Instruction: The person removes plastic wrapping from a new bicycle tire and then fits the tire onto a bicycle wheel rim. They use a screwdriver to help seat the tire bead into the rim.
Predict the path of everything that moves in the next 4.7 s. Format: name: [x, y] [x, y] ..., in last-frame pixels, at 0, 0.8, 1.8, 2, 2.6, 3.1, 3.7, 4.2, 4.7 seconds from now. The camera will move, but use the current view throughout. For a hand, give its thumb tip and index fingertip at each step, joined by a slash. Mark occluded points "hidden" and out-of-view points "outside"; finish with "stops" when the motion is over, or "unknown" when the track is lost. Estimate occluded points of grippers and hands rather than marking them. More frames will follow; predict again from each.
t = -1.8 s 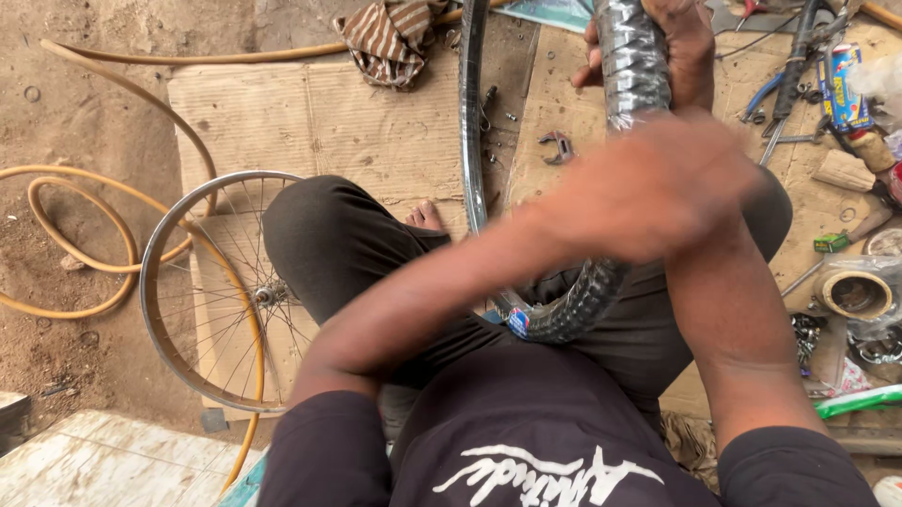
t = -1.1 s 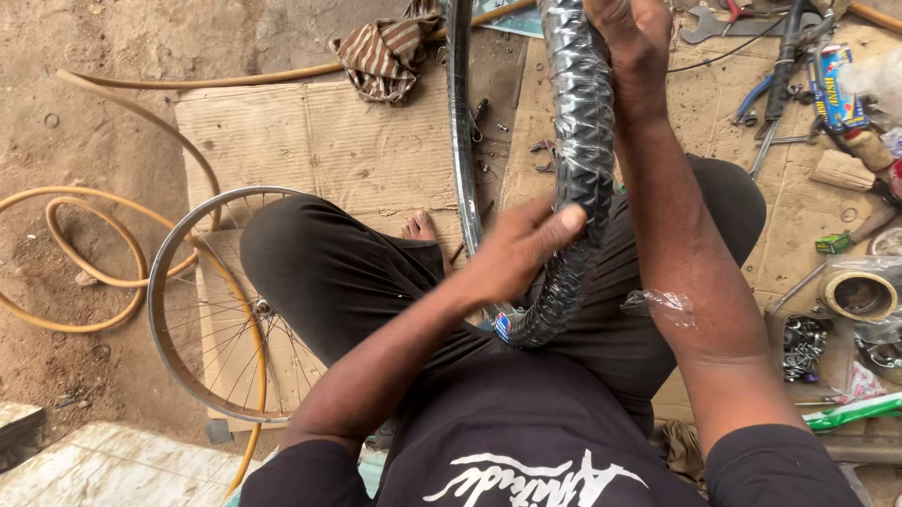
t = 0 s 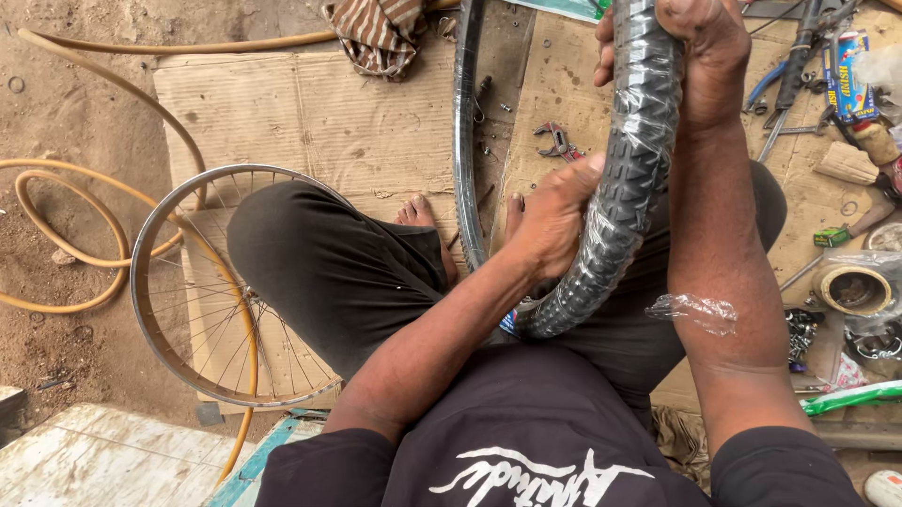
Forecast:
black knobby bicycle tire: [620, 148] [570, 91] [494, 124] [488, 129] [426, 106] [527, 113] [452, 119] [502, 119] [483, 130]
clear plastic wrapping with blue label: [513, 321] hidden [504, 316] [500, 311] [479, 331] [521, 180] [526, 255] [560, 178] [492, 87]
left hand: [601, 164]/[629, 175] [529, 130]/[569, 154] [497, 168]/[441, 82] [459, 148]/[446, 93] [515, 202]/[495, 165] [491, 194]/[483, 148] [604, 241]/[639, 168] [511, 258]/[477, 181] [471, 136]/[451, 75]
right hand: outside/[634, 13] outside [497, 133]/[494, 147] [484, 158]/[479, 177] [528, 177]/[522, 139] [491, 162]/[473, 140] [565, 216]/[567, 151] [519, 141]/[510, 110] [502, 148]/[484, 123]

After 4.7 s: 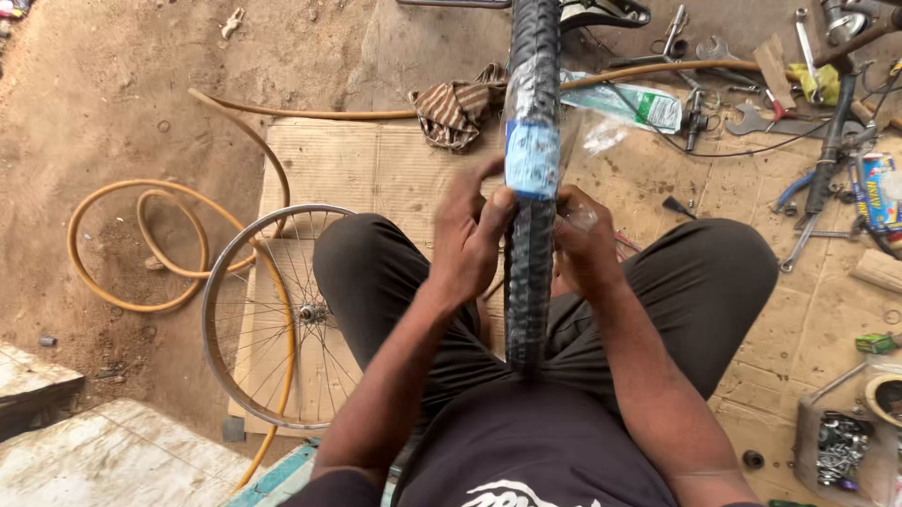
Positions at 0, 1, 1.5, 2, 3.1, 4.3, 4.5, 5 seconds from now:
black knobby bicycle tire: [531, 190] [575, 203] [573, 175] [602, 178] [586, 185] [569, 196] [606, 187] [580, 191]
clear plastic wrapping with blue label: [543, 158] [627, 152] [607, 170] [629, 192] [584, 207] [615, 195] [706, 235] [599, 234]
left hand: [523, 188]/[511, 144] [610, 155]/[601, 133] [591, 176]/[586, 149] [555, 190]/[540, 150] [544, 253]/[541, 226] [566, 286]/[559, 228] [625, 300]/[610, 236] [558, 248]/[545, 191]
right hand: [546, 208]/[532, 188] [658, 179]/[669, 160] [607, 207]/[624, 133] [637, 157]/[629, 142] [547, 253]/[533, 244] [638, 191]/[641, 181] [713, 253]/[716, 240] [611, 234]/[611, 222]

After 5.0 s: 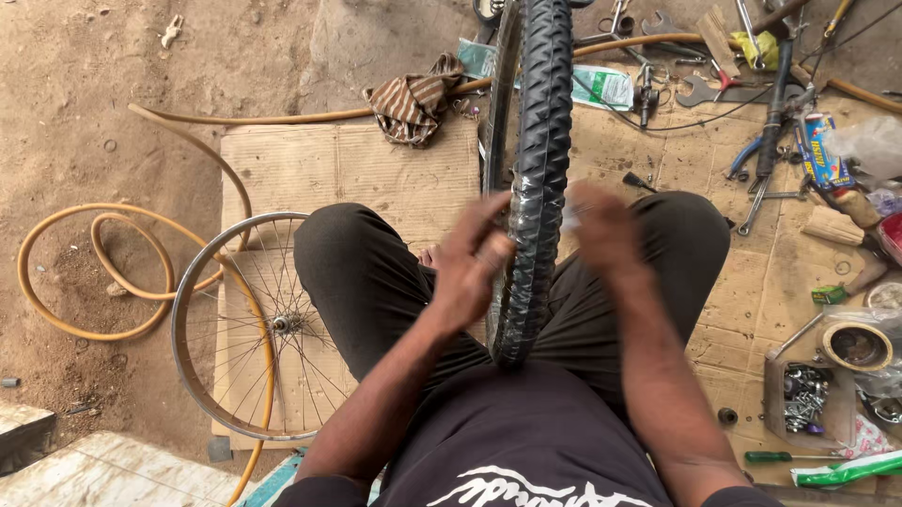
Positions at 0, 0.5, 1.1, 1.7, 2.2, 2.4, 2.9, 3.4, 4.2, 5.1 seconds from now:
black knobby bicycle tire: [533, 176] [544, 177] [534, 173] [592, 178] [583, 152] [600, 164] [513, 186] [456, 169] [532, 170] [574, 171]
clear plastic wrapping with blue label: [564, 215] [461, 190] [601, 186] [516, 205] [588, 252] [606, 220] [609, 145] [569, 166] [496, 203] [498, 48]
left hand: [516, 235]/[500, 179] [438, 224]/[446, 217] [563, 298]/[511, 222] [541, 230]/[536, 200] [566, 219]/[565, 235] [572, 227]/[566, 214] [530, 268]/[525, 230] [463, 179]/[451, 145] [486, 187]/[499, 185] [422, 150]/[420, 146]
right hand: [575, 215]/[574, 203] [580, 195]/[586, 157] [611, 175]/[615, 175] [524, 233]/[517, 230] [641, 253]/[660, 205] [625, 245]/[636, 233] [625, 137]/[636, 133] [479, 255]/[484, 249] [533, 188]/[520, 168] [505, 253]/[503, 249]

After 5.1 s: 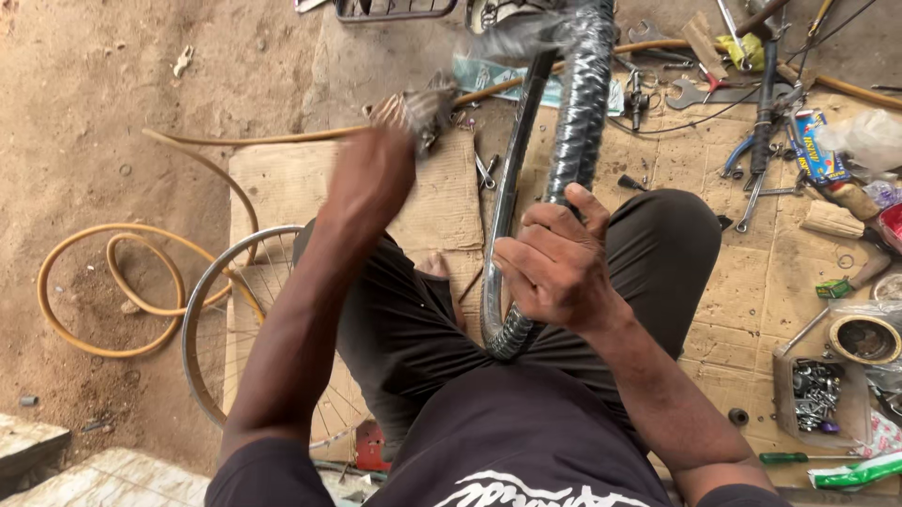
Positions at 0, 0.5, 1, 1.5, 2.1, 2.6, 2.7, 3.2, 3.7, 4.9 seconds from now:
black knobby bicycle tire: [561, 169] [539, 176] [511, 180] [503, 166] [457, 175] [449, 166] [450, 164] [449, 177] [417, 189] [488, 181]
clear plastic wrapping with blue label: [486, 59] [444, 34] [496, 36] [601, 131] [512, 116] [534, 175] [559, 178] [483, 192] [465, 193] hidden
left hand: [417, 158]/[416, 155] [397, 60]/[397, 50] [448, 91]/[475, 71] [546, 168]/[560, 145] [483, 135]/[474, 130] [535, 192]/[546, 167] [506, 192]/[524, 163] [483, 204]/[477, 209] [468, 189]/[466, 183] [462, 196]/[442, 171]
right hand: [498, 251]/[497, 247] [490, 259]/[489, 273] [479, 285]/[475, 293] [499, 265]/[540, 199] [778, 190]/[792, 169] [533, 223]/[541, 168] [555, 185]/[562, 162] [482, 198]/[485, 191] [477, 207]/[477, 177] [480, 195]/[474, 197]

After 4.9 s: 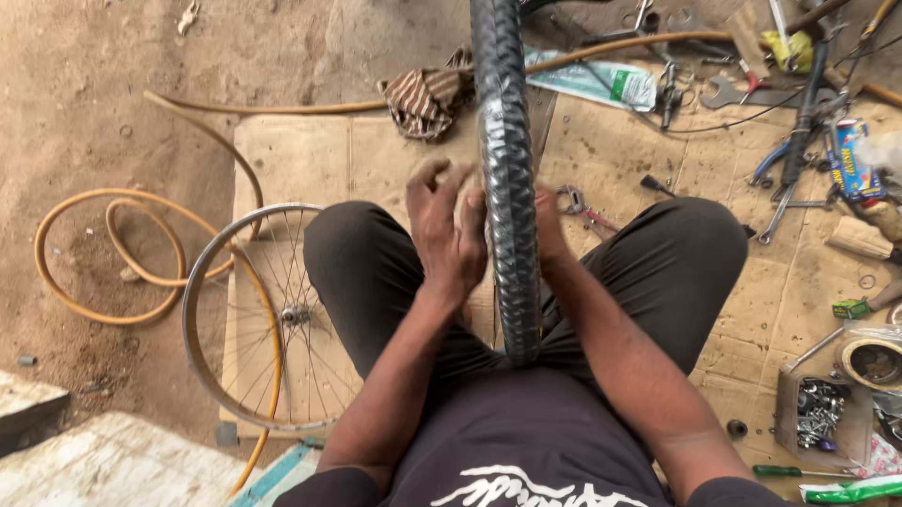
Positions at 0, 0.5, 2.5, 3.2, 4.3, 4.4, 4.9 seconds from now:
black knobby bicycle tire: [507, 176] [433, 180] [494, 172] [517, 166] [454, 154] [458, 158] [552, 156]
clear plastic wrapping with blue label: hidden [486, 159] [425, 32] [587, 109] [556, 114] [600, 106] [476, 164]
left hand: [481, 194]/[461, 165] [466, 182]/[482, 173] outside [539, 110]/[543, 98] [517, 97]/[512, 69] [443, 98]/[438, 79] [460, 169]/[461, 149]
right hand: [497, 189]/[490, 190] [469, 228]/[473, 223] [481, 297]/[516, 219] [558, 128]/[570, 92] [554, 120]/[568, 89] [602, 93]/[599, 76] [505, 191]/[505, 170]

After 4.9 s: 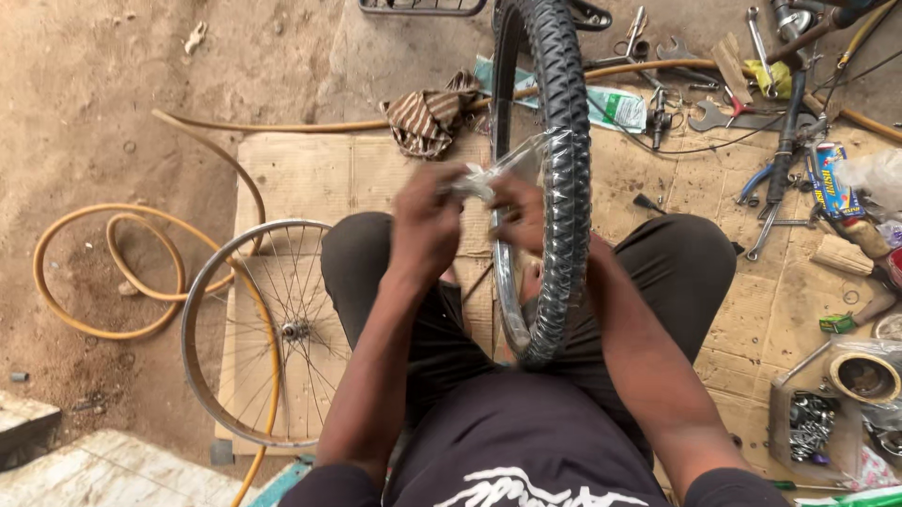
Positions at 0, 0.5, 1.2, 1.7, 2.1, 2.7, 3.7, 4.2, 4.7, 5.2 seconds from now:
black knobby bicycle tire: [550, 176] [482, 181] [580, 190] [475, 212] [468, 189] [541, 173] [496, 188] [541, 181] [514, 179] [496, 189]
clear plastic wrapping with blue label: [476, 183] [583, 184] [494, 252] [490, 129] [552, 167] [505, 209] [580, 181] [518, 211] [562, 208] [582, 182]
left hand: [463, 187]/[463, 168] [515, 207]/[499, 174] [489, 242]/[494, 223] [476, 135]/[474, 104] [534, 181]/[528, 140] [502, 230]/[486, 190] [541, 290]/[524, 236] [527, 233]/[509, 182] [538, 229]/[540, 175] [508, 212]/[513, 206]
right hand: [503, 208]/[504, 188] [586, 187]/[599, 176] [606, 179]/[587, 178] [518, 266]/[504, 194] [507, 222]/[550, 169] [500, 222]/[502, 185] [559, 202]/[560, 211] [522, 225]/[519, 212] [617, 218]/[638, 162] [582, 210]/[570, 198]

